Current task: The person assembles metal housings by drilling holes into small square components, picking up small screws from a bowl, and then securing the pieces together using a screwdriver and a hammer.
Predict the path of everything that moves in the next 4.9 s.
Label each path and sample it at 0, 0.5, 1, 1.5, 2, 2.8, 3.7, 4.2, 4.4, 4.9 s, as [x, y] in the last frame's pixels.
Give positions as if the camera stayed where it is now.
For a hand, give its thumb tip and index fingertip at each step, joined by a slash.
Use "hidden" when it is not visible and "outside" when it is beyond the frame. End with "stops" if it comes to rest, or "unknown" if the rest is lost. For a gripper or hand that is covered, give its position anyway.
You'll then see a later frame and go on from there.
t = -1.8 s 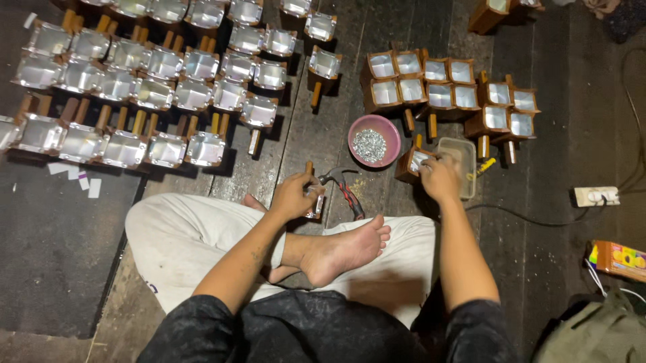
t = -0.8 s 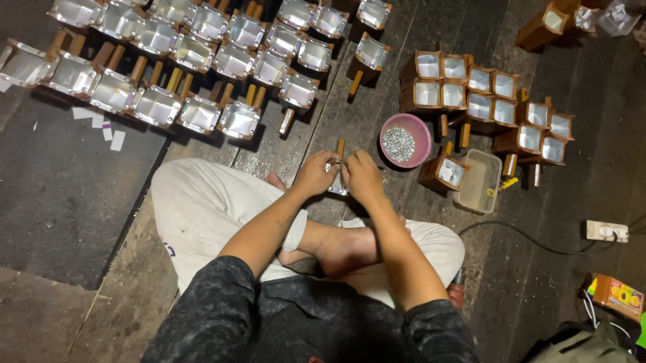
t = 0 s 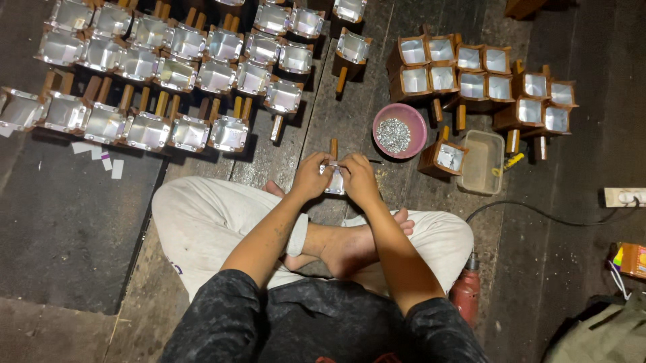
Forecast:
red electric drill: [465, 293] [465, 293] [465, 293] [465, 293] [465, 293] [465, 293] [462, 304] [516, 234] [439, 176] [378, 151]
right hand: [341, 168]/[338, 165] [342, 169]/[342, 160] [342, 170]/[342, 163] [341, 172]/[342, 165] [341, 172]/[342, 166] [342, 171]/[343, 163] [471, 312]/[459, 310] [519, 267]/[559, 247] [468, 217]/[500, 181] [419, 193]/[436, 150]

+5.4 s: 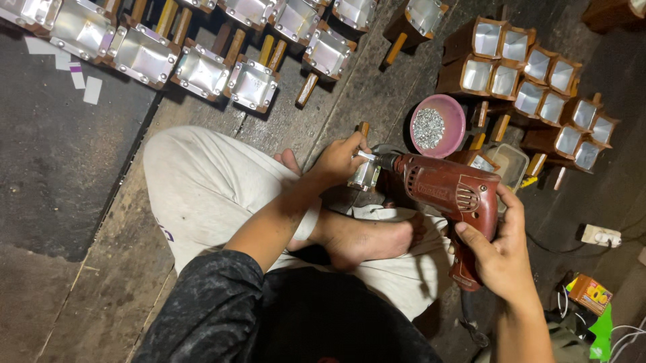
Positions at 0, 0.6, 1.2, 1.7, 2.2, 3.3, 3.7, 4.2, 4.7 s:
red electric drill: [450, 191] [446, 190] [435, 182] [432, 180] [455, 192] [424, 182] stops
right hand: [462, 227]/[495, 186] [457, 229]/[492, 186] [451, 221]/[475, 174] [448, 218]/[474, 170] [474, 225]/[507, 180] [450, 216]/[477, 172] stops

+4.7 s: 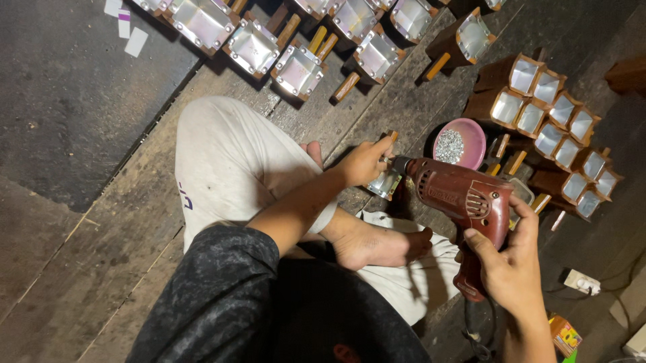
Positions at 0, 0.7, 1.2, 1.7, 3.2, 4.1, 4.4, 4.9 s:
red electric drill: [462, 196] [461, 196] [458, 194] [458, 191] [414, 323] hidden hidden hidden
right hand: [471, 236]/[505, 199] [470, 234]/[503, 198] [467, 231]/[501, 200] [468, 227]/[499, 192] [437, 342]/[422, 327] [456, 147]/[462, 138] [445, 151]/[444, 144] [460, 148]/[460, 146]

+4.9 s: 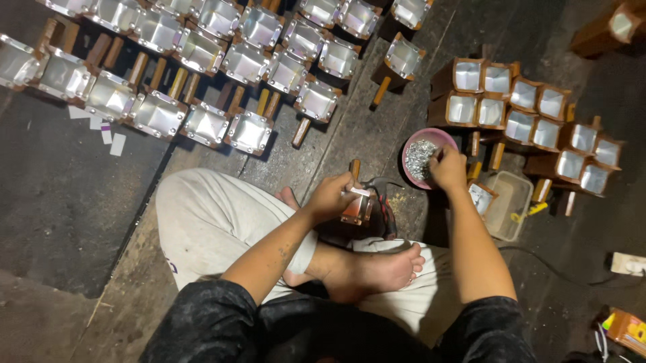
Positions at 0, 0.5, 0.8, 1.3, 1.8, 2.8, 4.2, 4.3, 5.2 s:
claw hammer with red and black handle: [386, 210] [386, 210] [386, 210] [386, 210] [386, 210] [386, 210] [383, 217] [399, 212] [379, 207]
small silver screw: hidden [390, 185] [370, 189] [370, 190] [367, 192] [365, 193] hidden hidden hidden
right hand: [434, 157]/[435, 155] [392, 192]/[391, 185] [373, 192]/[372, 188] [371, 190]/[370, 188] [368, 191]/[367, 191] [364, 193]/[377, 177] [384, 229]/[387, 219] [393, 229]/[401, 224] [384, 223]/[389, 206]

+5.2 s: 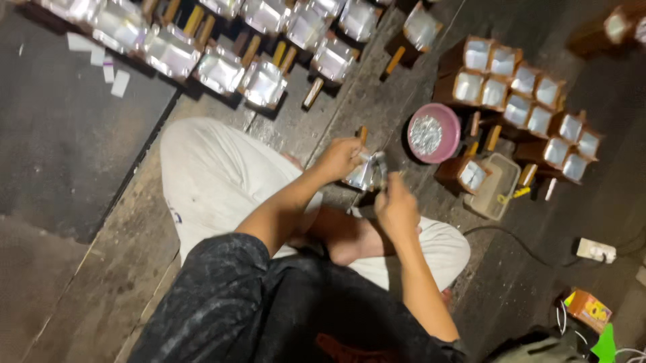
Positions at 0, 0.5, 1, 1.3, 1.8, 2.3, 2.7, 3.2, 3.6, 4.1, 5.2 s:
claw hammer with red and black handle: [382, 176] [407, 184] [388, 196] [388, 196] [388, 196] [388, 196] [388, 196] [388, 192] [410, 184] [373, 186] [386, 193]
small silver screw: hidden hidden hidden hidden [409, 144] [361, 159] [359, 157] hidden hidden hidden hidden
right hand: [383, 194]/[388, 178] [401, 183]/[407, 168] [423, 138]/[425, 130] [418, 138]/[420, 135] [413, 149]/[411, 144] [367, 163]/[366, 157] [361, 161]/[362, 157] [389, 186]/[404, 193] [401, 192]/[409, 186] [364, 200]/[380, 180] [375, 206]/[390, 203]

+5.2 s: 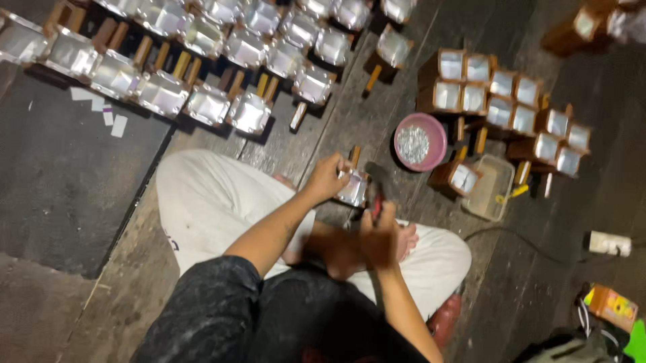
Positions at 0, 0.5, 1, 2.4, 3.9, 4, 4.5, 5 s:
wooden square housing with metal lining and handle: [352, 188] [351, 192] [349, 206] outside hidden hidden hidden [22, 86]
claw hammer with red and black handle: [378, 200] [405, 221] [411, 224] [408, 213] [385, 191] stops
wooden square housing with plain metal lining: [445, 97] [445, 97] [445, 97] [445, 97] [441, 87] [437, 88] [434, 91] [342, 181]
left hand: [350, 176]/[342, 168] [344, 183]/[339, 178] [338, 184]/[339, 173] [37, 86]/outside [439, 123]/[448, 100] [432, 109]/[437, 100] [425, 107]/[429, 110] [335, 197]/[342, 195]
right hand: [370, 214]/[384, 209] [389, 235]/[407, 216] [398, 232]/[420, 212] [397, 219]/[417, 202] [386, 198]/[385, 190] [387, 198]/[385, 190] [408, 195]/[406, 189] [448, 175]/[455, 171]

